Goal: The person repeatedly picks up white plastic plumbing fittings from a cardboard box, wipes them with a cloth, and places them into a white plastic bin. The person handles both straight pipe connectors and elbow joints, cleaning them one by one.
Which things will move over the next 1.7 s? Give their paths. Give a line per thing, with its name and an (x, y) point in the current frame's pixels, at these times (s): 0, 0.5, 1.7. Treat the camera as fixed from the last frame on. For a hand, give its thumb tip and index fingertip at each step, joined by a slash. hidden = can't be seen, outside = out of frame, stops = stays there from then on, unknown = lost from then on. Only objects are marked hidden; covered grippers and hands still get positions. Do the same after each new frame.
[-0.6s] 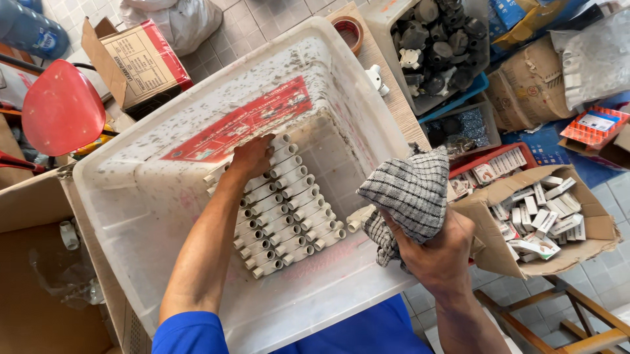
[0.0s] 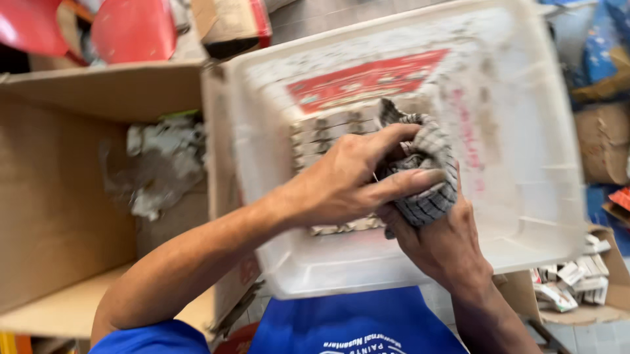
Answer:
grey checkered cloth: (423, 172) (242, 220) (164, 220)
white plastic pipe fitting: hidden (184, 174) (178, 246)
left hand: (422, 176)/(424, 144) (192, 188)/(186, 196) (139, 282)/(160, 252)
right hand: (387, 210)/(416, 163) (244, 239)/(242, 224) (131, 286)/(163, 240)

